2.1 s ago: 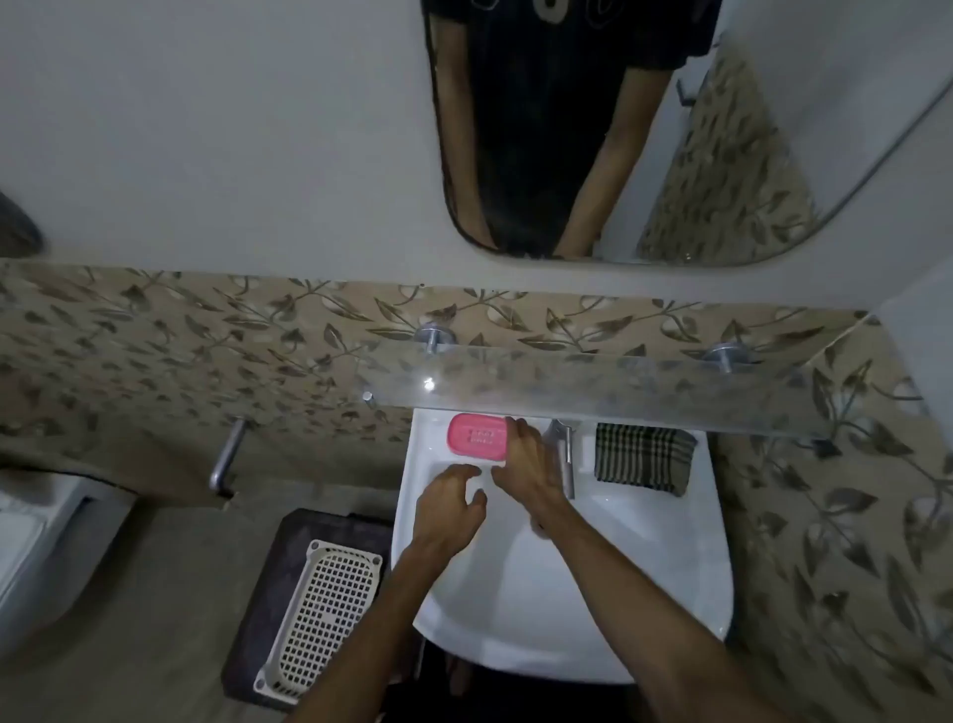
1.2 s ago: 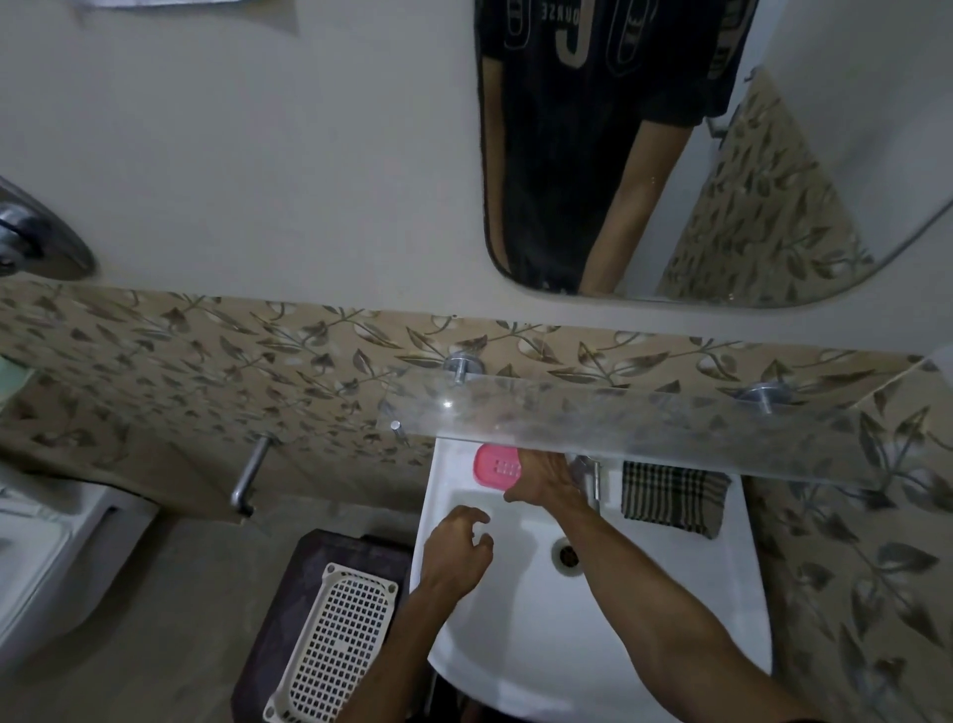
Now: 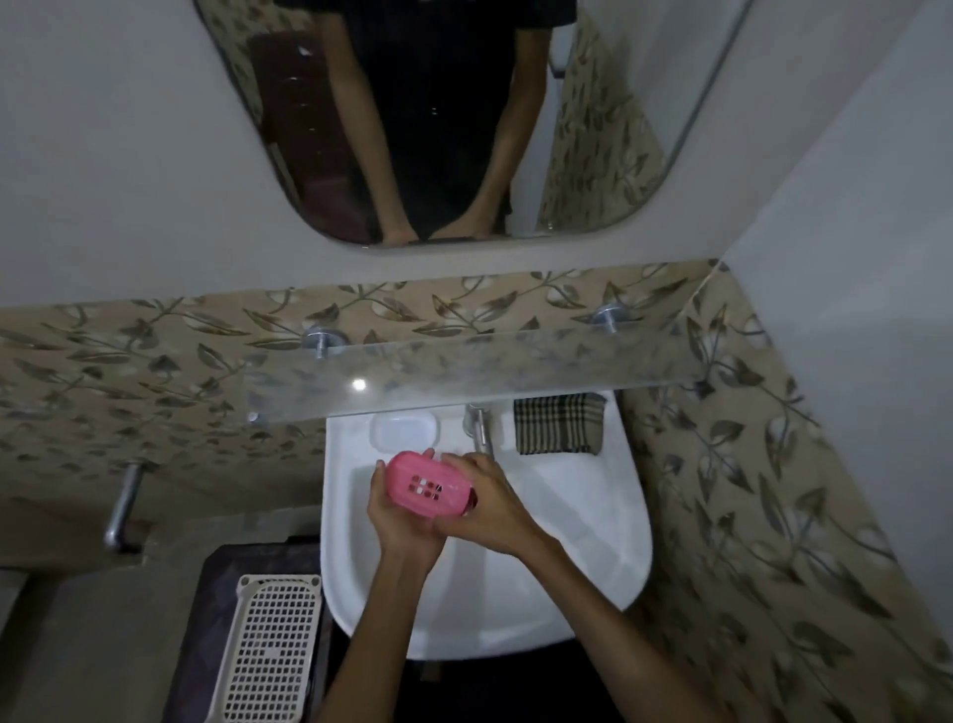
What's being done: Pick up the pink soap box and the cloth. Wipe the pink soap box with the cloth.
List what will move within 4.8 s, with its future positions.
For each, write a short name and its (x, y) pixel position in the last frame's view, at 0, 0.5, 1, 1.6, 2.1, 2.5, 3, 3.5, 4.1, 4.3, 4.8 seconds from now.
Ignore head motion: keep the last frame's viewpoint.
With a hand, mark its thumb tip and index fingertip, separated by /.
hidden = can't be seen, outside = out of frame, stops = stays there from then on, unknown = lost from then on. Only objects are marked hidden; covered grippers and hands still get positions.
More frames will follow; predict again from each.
pink soap box: (429, 486) (435, 499) (424, 509) (422, 517) (431, 520) (431, 520) (423, 490) (423, 475) (401, 460) (399, 449) (411, 428)
dark checked cloth: (558, 423) (558, 423) (558, 423) (556, 423) (558, 422) (557, 422) (564, 432) (519, 458) (492, 469) (466, 470) (460, 430)
left hand: (390, 459)/(438, 454) (403, 469)/(438, 463) (388, 479)/(426, 476) (386, 488)/(424, 482) (392, 490)/(431, 486) (393, 489)/(433, 485) (383, 464)/(430, 450) (393, 452)/(427, 430) (367, 446)/(407, 410) (372, 426)/(409, 403) (394, 406)/(421, 383)
right hand: (428, 525)/(437, 472) (600, 424)/(615, 443) (595, 419)/(607, 437) (586, 400)/(605, 373) (601, 408)/(604, 415) (593, 418)/(597, 433) (566, 413)/(564, 412) (538, 420)/(533, 421) (482, 433)/(467, 432) (455, 438)/(453, 438) (445, 420)/(441, 426)

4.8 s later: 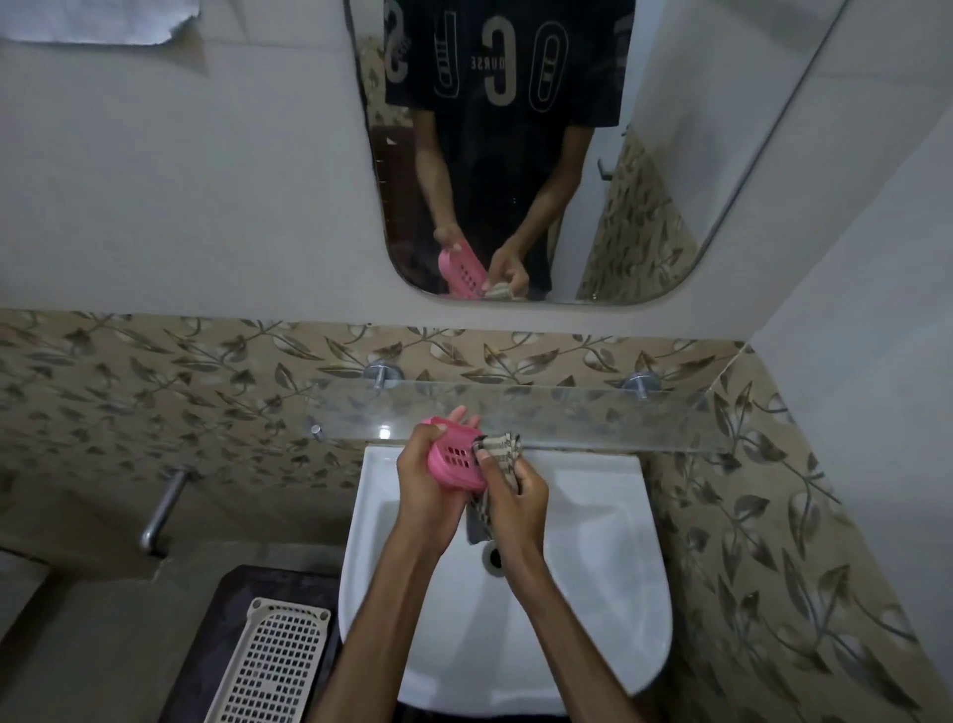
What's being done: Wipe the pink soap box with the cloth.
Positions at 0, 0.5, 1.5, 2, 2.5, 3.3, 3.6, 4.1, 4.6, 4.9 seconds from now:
pink soap box: (454, 455) (446, 449) (451, 423) (459, 417) (467, 414) (509, 350) (506, 348) (502, 350) (502, 344) (494, 333)
dark checked cloth: (493, 470) (494, 450) (492, 445) (505, 424) (522, 418) (556, 434) (543, 462) (538, 464) (529, 476) (514, 400)
left hand: (443, 433)/(467, 417) (445, 424)/(478, 423) (453, 429)/(469, 370) (461, 421)/(480, 364) (466, 413)/(490, 360) (523, 363)/(539, 293) (519, 352)/(532, 288) (513, 354)/(525, 296) (512, 360)/(520, 293) (499, 344)/(503, 279)
right hand: (484, 454)/(479, 460) (483, 435)/(483, 441) (473, 435)/(495, 465) (488, 415)/(500, 435) (508, 400)/(510, 395) (536, 346)/(541, 343) (535, 360)/(531, 343) (521, 379)/(512, 360) (508, 382)/(498, 368) (498, 382)/(488, 371)

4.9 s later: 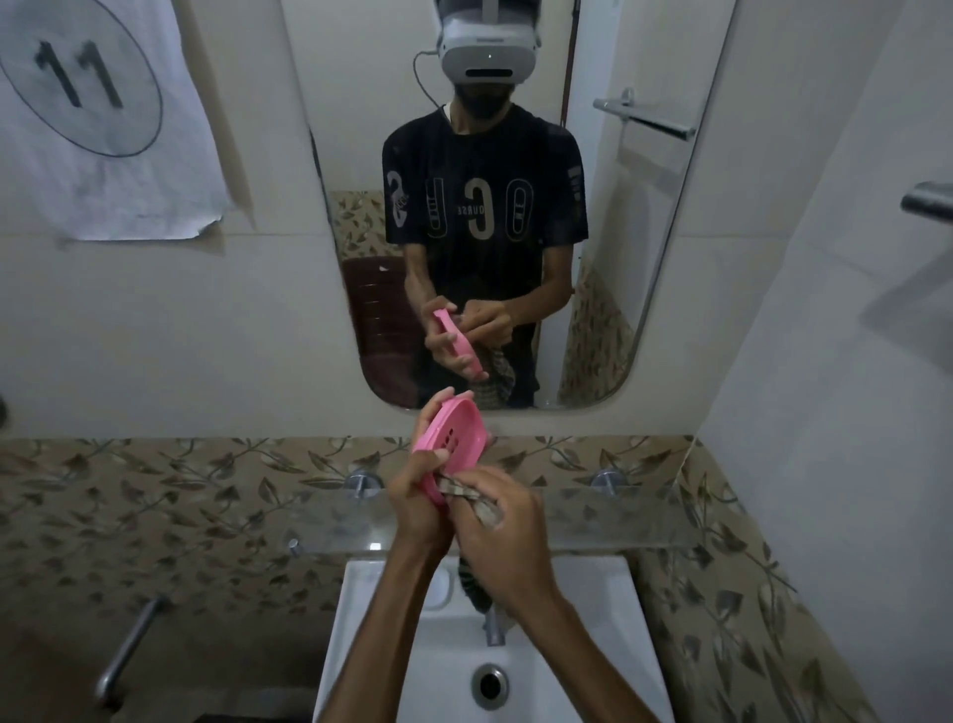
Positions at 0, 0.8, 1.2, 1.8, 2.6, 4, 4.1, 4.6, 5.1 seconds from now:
pink soap box: (451, 443) (432, 472) (418, 477) (420, 479) (416, 466) (429, 485) (426, 491) (429, 486) (426, 477)
dark checked cloth: (475, 504) (462, 523) (474, 597) (476, 589) (454, 579) (480, 581) (461, 569) (444, 597) (449, 600)
left hand: (453, 453)/(459, 394) (431, 426)/(477, 460) (414, 452)/(448, 448) (420, 458)/(444, 451) (420, 443)/(431, 429) (420, 471)/(433, 449) stops
right hand: (457, 487)/(448, 477) (479, 524)/(449, 504) (435, 509)/(439, 493) (443, 499)/(440, 484) (433, 493)/(430, 488) (450, 489)/(449, 480) (439, 501)/(436, 490) (427, 513)/(419, 510) (429, 500)/(428, 492)

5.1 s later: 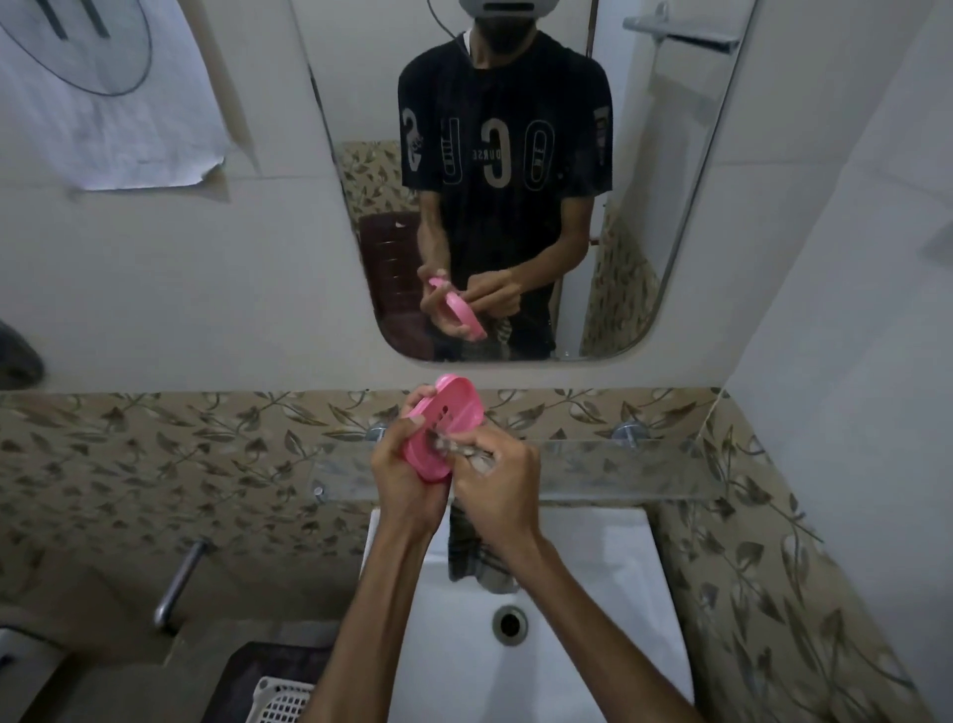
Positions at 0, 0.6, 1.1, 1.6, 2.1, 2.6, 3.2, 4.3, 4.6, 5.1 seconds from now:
pink soap box: (442, 425) (440, 418) (430, 415) (438, 426) (446, 421) (445, 414) (435, 409) (440, 443) (455, 449) (450, 449)
dark checked cloth: (468, 543) (466, 550) (471, 471) (480, 519) (477, 526) (501, 540) (494, 510) (475, 505) (499, 494) (492, 531)
left hand: (437, 419)/(445, 395) (425, 409)/(451, 392) (416, 378)/(456, 392) (421, 394)/(459, 398) (425, 393)/(464, 389) (424, 386)/(473, 382) (420, 386)/(451, 370) (443, 414)/(463, 414) (480, 439)/(488, 436) (453, 446)/(462, 472)
right hand: (446, 448)/(445, 441) (430, 471)/(430, 451) (459, 462)/(447, 443) (451, 449)/(454, 444) (467, 430)/(471, 428) (474, 415)/(467, 399) (472, 418)/(462, 404) (473, 409)/(471, 403) (466, 407)/(467, 399) (460, 419)/(460, 423)

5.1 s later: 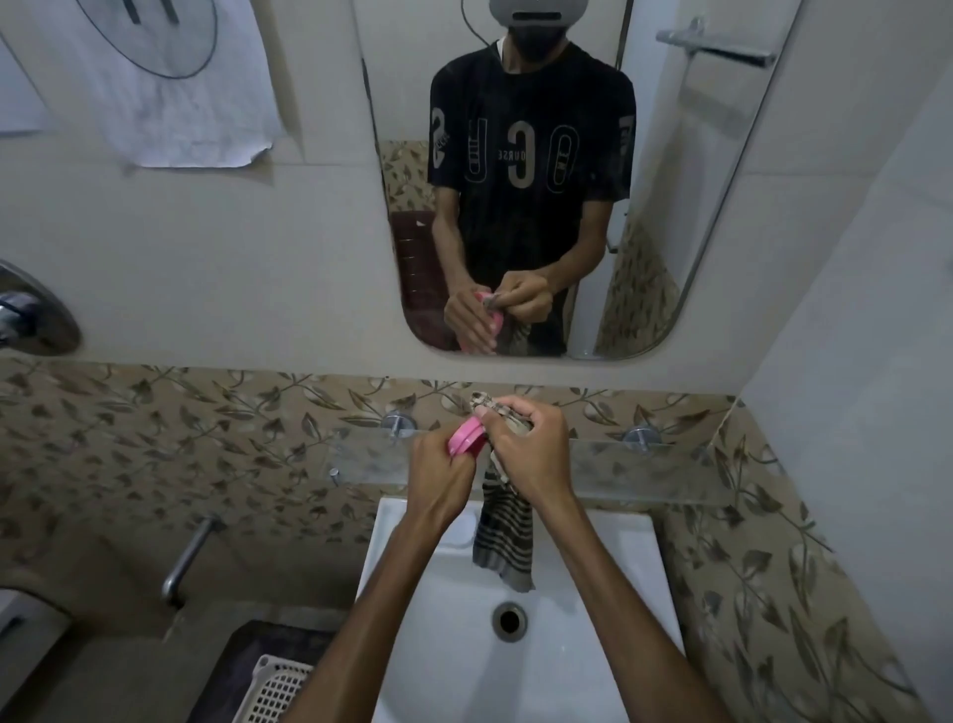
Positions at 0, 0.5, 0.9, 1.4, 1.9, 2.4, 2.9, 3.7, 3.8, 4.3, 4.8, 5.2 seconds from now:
pink soap box: (466, 438) (464, 439) (453, 433) (451, 439) (462, 444) (464, 428) (465, 424) (454, 424) (450, 426) (451, 412) (448, 439) (465, 426)
dark checked cloth: (503, 519) (511, 502) (495, 502) (507, 522) (513, 522) (510, 490) (507, 484) (505, 511) (502, 507) (501, 465) (505, 507) (526, 495)
left hand: (469, 435)/(476, 461) (474, 430)/(489, 430) (462, 438)/(454, 440) (458, 444)/(473, 444) (471, 446)/(484, 441) (456, 451)/(473, 431) (464, 435)/(448, 450) (465, 421)/(473, 421) (460, 419)/(461, 430) (455, 415)/(458, 409) (449, 435)/(440, 445) (459, 435)/(466, 421)
right hand: (478, 409)/(478, 412) (488, 400)/(484, 412) (471, 404)/(465, 407) (454, 428)/(458, 414) (474, 417)/(479, 413) (493, 386)/(494, 393) (474, 394)/(474, 397) (467, 396)/(475, 401) (458, 404)/(465, 408) (475, 377)/(469, 390) (452, 420)/(458, 421) (494, 405)/(499, 409)

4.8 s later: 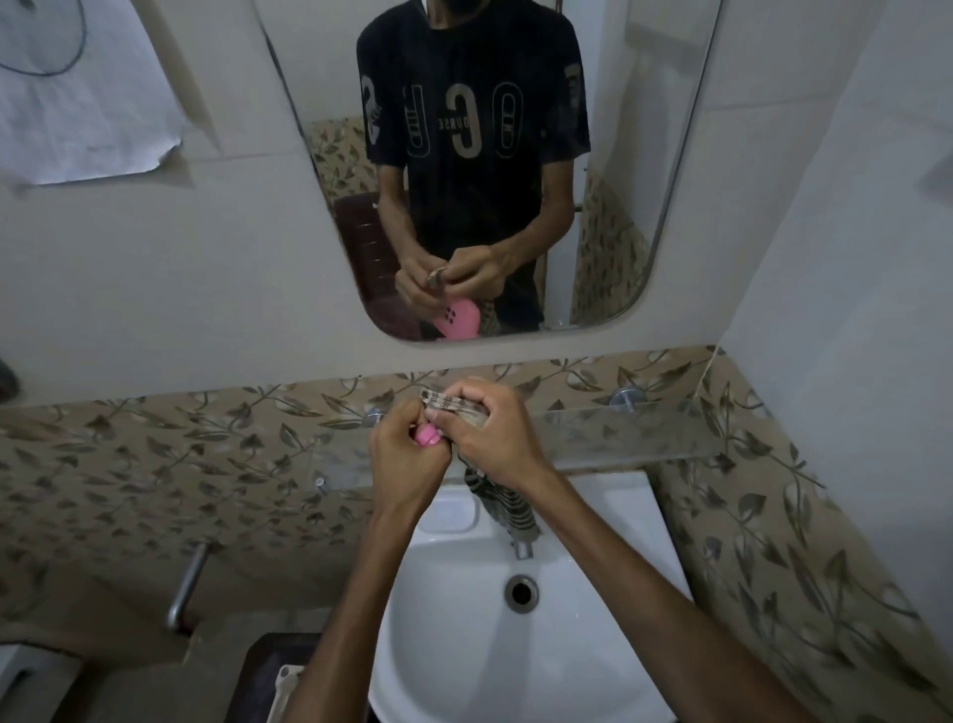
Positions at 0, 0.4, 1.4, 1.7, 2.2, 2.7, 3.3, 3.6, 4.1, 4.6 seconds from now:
pink soap box: (430, 434) (446, 419) (453, 412) (437, 422) (425, 423) (413, 419) (434, 410) (434, 411) (434, 399) (436, 395)
dark checked cloth: (499, 495) (519, 476) (534, 481) (529, 503) (515, 530) (472, 450) (487, 441) (525, 487) (494, 495) (492, 513)
left hand: (431, 429)/(423, 442) (441, 429)/(446, 415) (418, 403)/(442, 401) (404, 387)/(458, 393) (389, 392)/(426, 381) (379, 404)/(401, 376) (401, 371)/(456, 379) (413, 378)/(458, 376) (420, 385)/(430, 384) (421, 387)/(437, 388)
right hand: (432, 414)/(438, 413) (474, 390)/(480, 393) (466, 429)/(476, 403) (470, 450)/(467, 420) (453, 454)/(449, 441) (442, 446)/(441, 442) (480, 441)/(468, 425) (479, 436)/(469, 422) (460, 403)/(463, 393) (440, 426)/(440, 417)

